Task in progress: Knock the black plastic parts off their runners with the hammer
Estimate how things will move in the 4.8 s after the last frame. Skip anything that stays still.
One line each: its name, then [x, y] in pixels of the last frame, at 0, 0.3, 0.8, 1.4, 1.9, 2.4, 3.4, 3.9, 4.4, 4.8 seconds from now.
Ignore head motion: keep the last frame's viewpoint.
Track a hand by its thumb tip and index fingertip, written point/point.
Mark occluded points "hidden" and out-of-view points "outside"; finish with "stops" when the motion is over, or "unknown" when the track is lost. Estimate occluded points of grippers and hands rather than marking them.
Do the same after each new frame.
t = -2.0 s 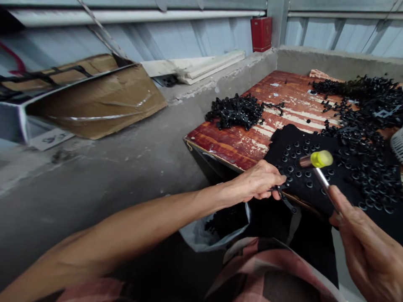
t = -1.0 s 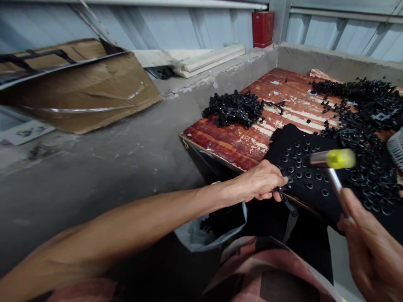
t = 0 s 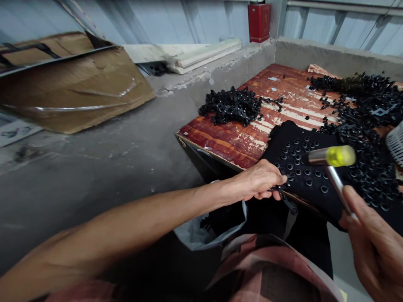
small hammer with yellow tip: [339, 188] [321, 186] [340, 191] [288, 182] [292, 178] [341, 208] hidden hidden hidden [297, 174]
black plastic runner: [281, 192] [282, 192] [279, 201] [269, 217] [265, 192] [259, 166] [262, 164] stops
left hand: [286, 179]/[279, 188] [288, 180]/[279, 190] [287, 192]/[280, 200] [283, 195]/[274, 195] [281, 186]/[276, 185] [271, 163]/[266, 162] [273, 161]/[268, 160] [274, 161]/[269, 160] [273, 162]/[269, 162] [271, 163]/[270, 161]
right hand: [343, 223]/[336, 190] [343, 226]/[334, 193] [336, 215]/[330, 195] [284, 199]/[282, 202] [282, 192]/[281, 192] [321, 218]/[319, 212] unknown

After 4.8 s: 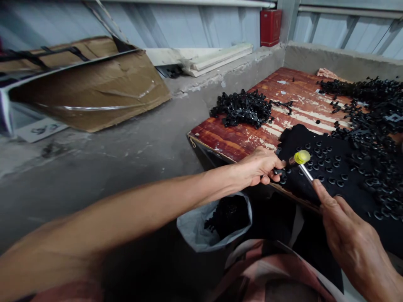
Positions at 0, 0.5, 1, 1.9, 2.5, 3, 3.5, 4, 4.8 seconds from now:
small hammer with yellow tip: [312, 180] [320, 180] [316, 181] [365, 207] [375, 209] [386, 230] [381, 230] [380, 222] [354, 205]
black plastic runner: [277, 168] [277, 169] [277, 171] [318, 223] [317, 203] [315, 204] [314, 205] [314, 202] [315, 199]
left hand: [283, 167]/[283, 166] [280, 170]/[279, 163] [280, 170]/[280, 169] [319, 225]/[321, 230] [321, 190]/[318, 201] [316, 188]/[313, 199] [314, 188]/[311, 198] [313, 187]/[312, 198] [311, 187]/[306, 196]
right hand: [328, 213]/[317, 179] [333, 213]/[325, 180] [335, 212]/[326, 180] [359, 218]/[348, 206] [367, 217]/[358, 211] [380, 240]/[369, 234] [375, 241]/[366, 235] [374, 249]/[384, 217] [382, 256]/[377, 218]

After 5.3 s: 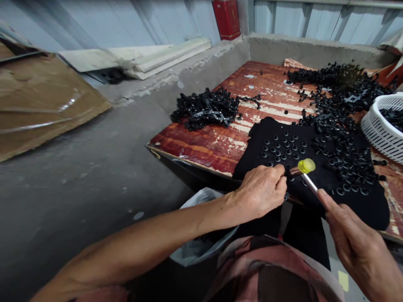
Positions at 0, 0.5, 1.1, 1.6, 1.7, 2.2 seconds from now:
small hammer with yellow tip: [315, 190] [337, 214] [340, 225] [355, 222] [358, 222] [358, 224]
black plastic runner: [286, 188] [300, 216] [301, 223] [305, 209] [305, 210] [309, 208]
left hand: [280, 178]/[279, 185] [306, 216]/[302, 198] [301, 198]/[301, 197] [304, 193]/[296, 205] [304, 192]/[295, 203] [307, 192]/[296, 200]
right hand: [339, 228]/[332, 197] [323, 224]/[318, 221] [322, 234]/[318, 233] [332, 229]/[327, 217] [337, 231]/[331, 223] [339, 234]/[334, 234]

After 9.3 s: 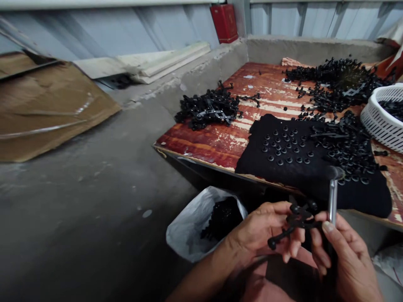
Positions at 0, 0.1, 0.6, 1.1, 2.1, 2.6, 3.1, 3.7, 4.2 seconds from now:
small hammer with yellow tip: [332, 211] [326, 211] [329, 210] [316, 202] [320, 196] stops
black plastic runner: [296, 221] [297, 234] [296, 219] [290, 223] [262, 169] [259, 163] [247, 162] [247, 159] [251, 161]
left hand: [290, 222]/[305, 227] [291, 226]/[309, 230] [295, 219]/[292, 231] [293, 227]/[292, 230] [267, 165]/[261, 180] [263, 158]/[252, 177] [263, 157]/[259, 166] stops
right hand: [322, 221]/[315, 219] [317, 221]/[307, 221] [321, 220]/[311, 213] [301, 212]/[298, 211] [309, 204]/[303, 204] unknown

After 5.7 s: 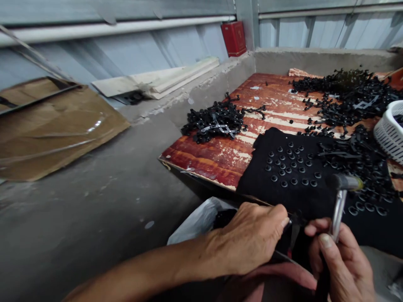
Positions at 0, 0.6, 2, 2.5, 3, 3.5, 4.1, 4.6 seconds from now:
small hammer with yellow tip: hidden [322, 215] [318, 208] [315, 207] [314, 209] [329, 221] stops
black plastic runner: [290, 223] [287, 242] [272, 212] [270, 211] [260, 193] [262, 180] stops
left hand: [281, 219]/[275, 234] [285, 226]/[276, 247] [263, 200]/[255, 193] [270, 203]/[265, 196] [275, 186]/[265, 189] [273, 180]/[259, 172] [268, 176]/[258, 171] [268, 176]/[259, 171]

